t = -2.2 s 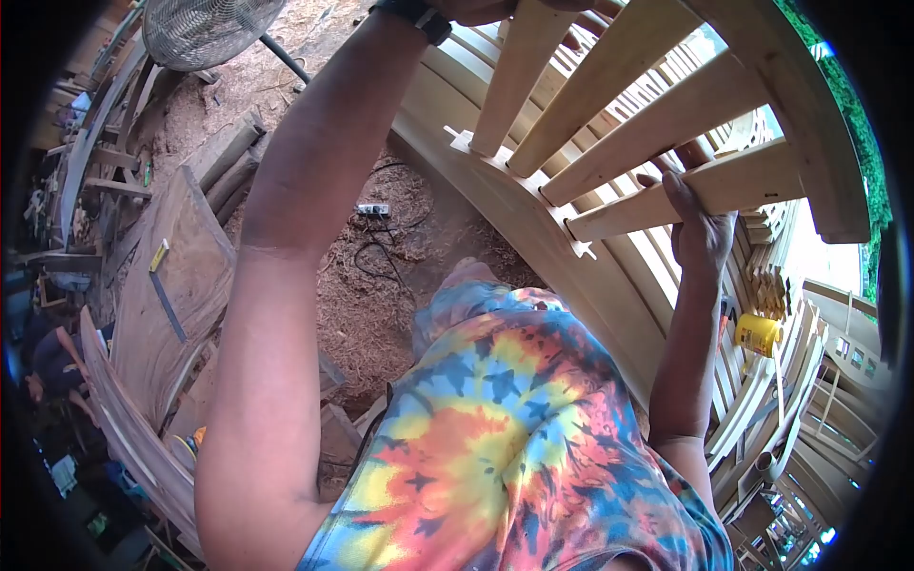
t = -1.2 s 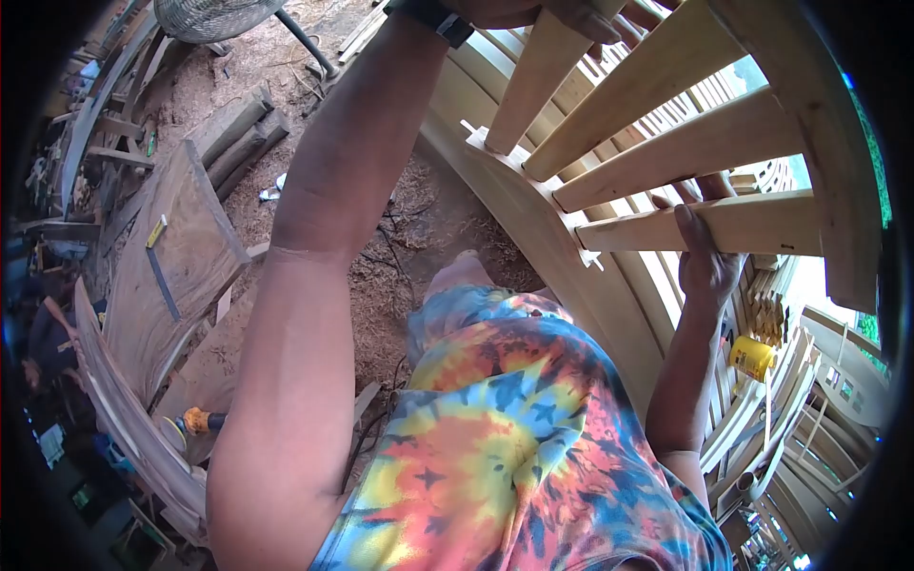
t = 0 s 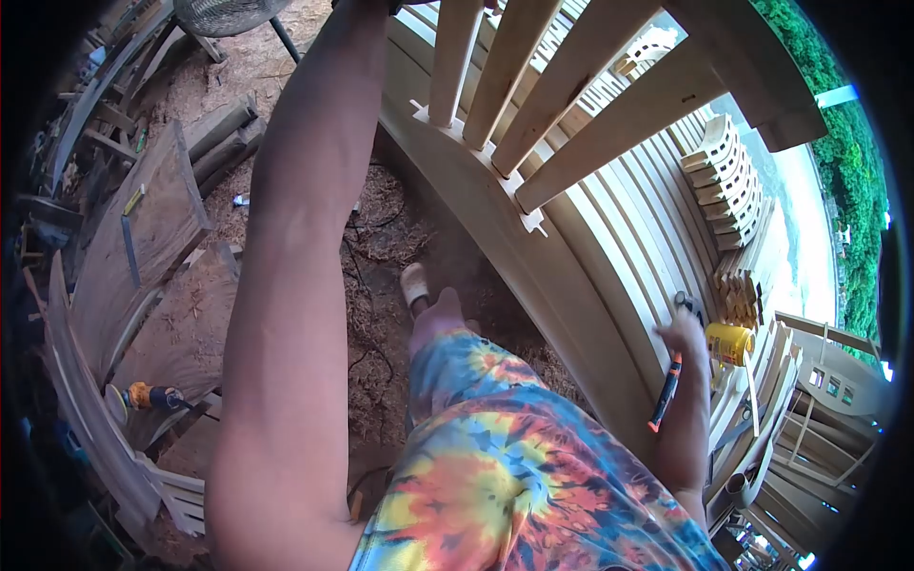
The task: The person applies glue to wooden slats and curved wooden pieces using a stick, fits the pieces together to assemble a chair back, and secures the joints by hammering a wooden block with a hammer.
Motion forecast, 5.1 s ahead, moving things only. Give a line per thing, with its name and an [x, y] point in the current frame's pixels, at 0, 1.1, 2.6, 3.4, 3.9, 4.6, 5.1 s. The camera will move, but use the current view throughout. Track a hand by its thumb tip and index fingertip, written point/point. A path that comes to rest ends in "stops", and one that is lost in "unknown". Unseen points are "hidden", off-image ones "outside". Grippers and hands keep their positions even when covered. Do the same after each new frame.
slatted wooden chair back: [557, 79] [555, 50] [550, 62] [553, 52] [547, 58] [537, 58] [538, 53]
claw hammer with orange and black handle: [671, 368] hidden hidden hidden hidden hidden [788, 352]
left hand: outside outside outside [565, 134]/[533, 107] [561, 137]/[533, 111] [558, 212]/[547, 180] unknown

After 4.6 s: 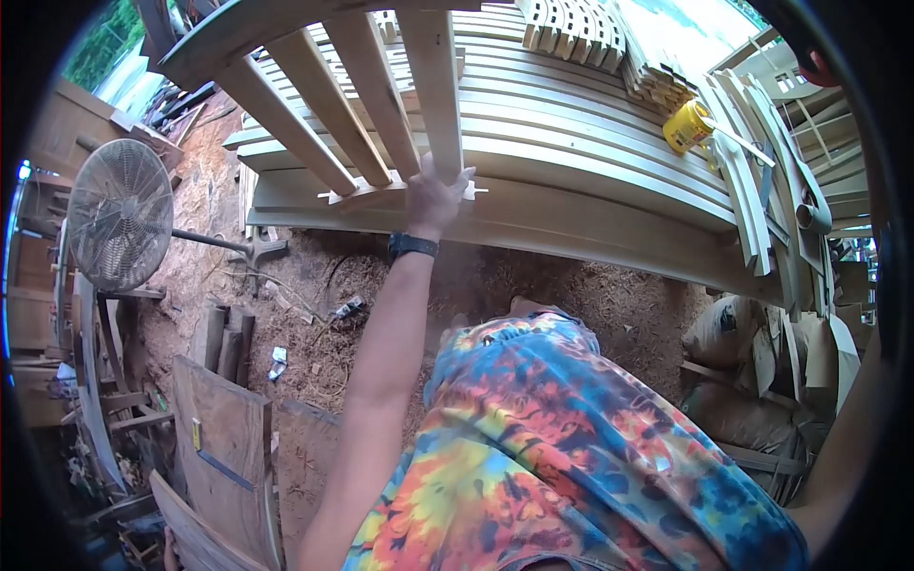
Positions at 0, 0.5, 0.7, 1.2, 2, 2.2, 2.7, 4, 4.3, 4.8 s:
claw hammer with orange and black handle: hidden [682, 81] [648, 92] [494, 258] [496, 253] [496, 253] [507, 248] outside outside outside

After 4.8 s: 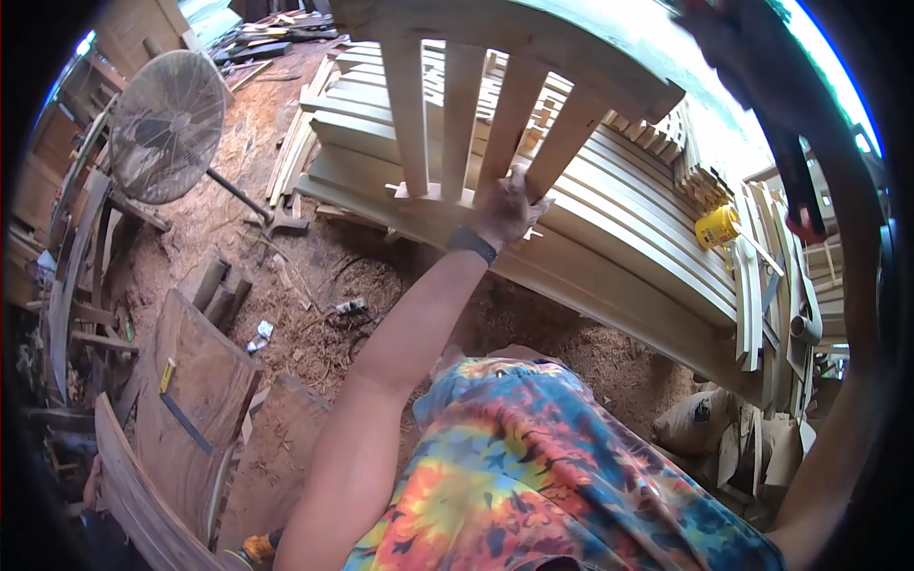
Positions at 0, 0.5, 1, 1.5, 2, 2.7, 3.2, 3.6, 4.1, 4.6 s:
slatted wooden chair back: [486, 107] [497, 104] [476, 124] [477, 157] [482, 178] [480, 153] [495, 110] [541, 110] [434, 128] [554, 95]
claw hammer with orange and black handle: [771, 128] [736, 124] [624, 201] [619, 214] stops
left hand: [546, 195]/[530, 175] [550, 188]/[524, 170] [564, 198]/[520, 171] [562, 218]/[526, 188] [544, 338]/[542, 341] [494, 435]/[491, 434] [483, 359]/[473, 356] [397, 294]/[406, 254] unknown
right hand: [690, 30]/outside [696, 106]/[691, 95] [623, 212]/[625, 195] [587, 168]/[584, 121] [533, 124]/[506, 113] [466, 154]/[458, 138] [550, 119]/[539, 125] [688, 110]/[663, 109] [481, 225]/[444, 241] [448, 167]/[409, 180]

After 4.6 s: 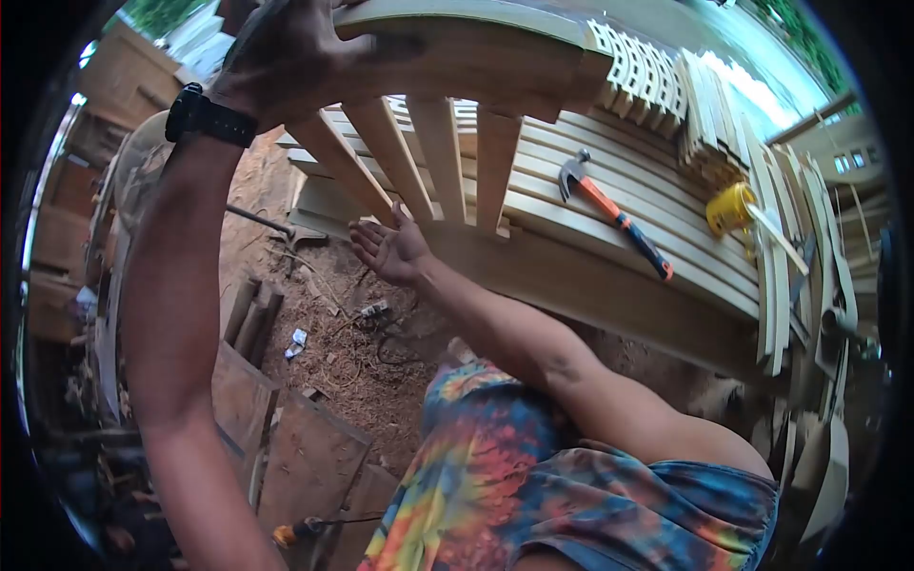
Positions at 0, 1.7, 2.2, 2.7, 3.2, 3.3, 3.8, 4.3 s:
slatted wooden chair back: [414, 143] hidden hidden hidden hidden [416, 170] stops

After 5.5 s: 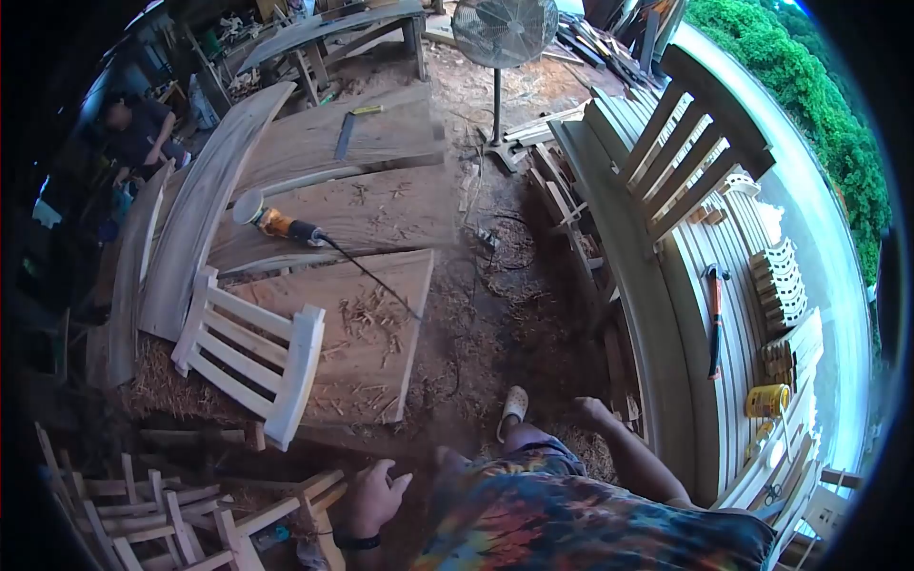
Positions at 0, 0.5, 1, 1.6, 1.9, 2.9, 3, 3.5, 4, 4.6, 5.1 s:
pale rectangular wooden block: hidden hidden [360, 311] [360, 311] [360, 311] [360, 311] [360, 311] [361, 309] hidden hidden [383, 324]
left hand: [408, 473]/[391, 462] [474, 422]/[460, 424] [474, 429]/[462, 430] [427, 308]/[419, 308] [394, 311]/[390, 303] [402, 315]/[403, 319] [404, 318]/[401, 314] [379, 312]/[368, 309] [376, 332]/[361, 322] [389, 304]/[377, 303] [405, 300]/[414, 306]
right hand: [560, 413]/[566, 406] [538, 455]/[525, 436] [527, 425]/[544, 409] [534, 400]/[548, 385] [528, 381]/[541, 371] [520, 389]/[533, 378] [519, 392]/[532, 379] [520, 387]/[533, 375] [517, 385]/[528, 371] [513, 379]/[526, 366] [516, 391]/[528, 375]

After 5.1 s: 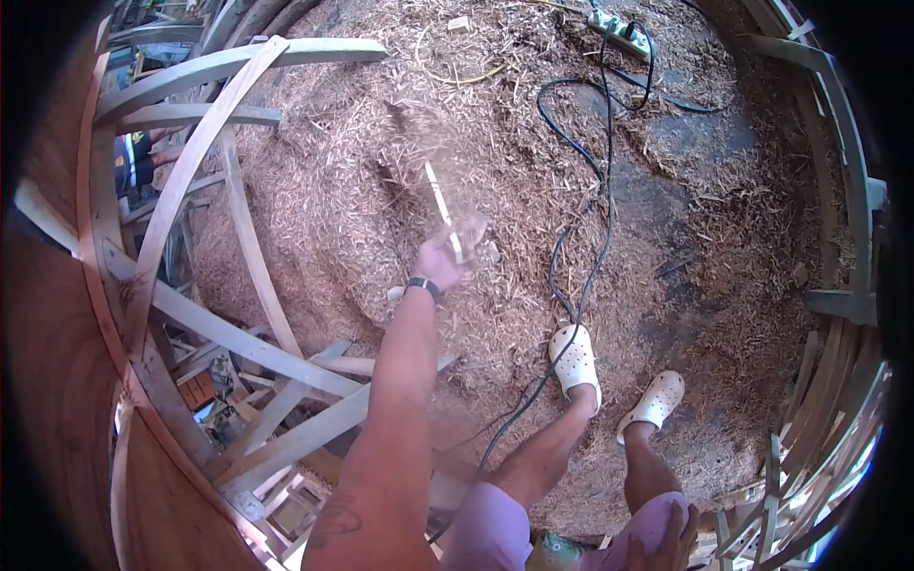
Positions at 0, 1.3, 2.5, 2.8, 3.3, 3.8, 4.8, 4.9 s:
pale rectangular wooden block: [396, 294] [417, 311] hidden hidden hidden hidden hidden hidden
left hand: [441, 218]/[468, 222] [419, 324]/[397, 296] unknown

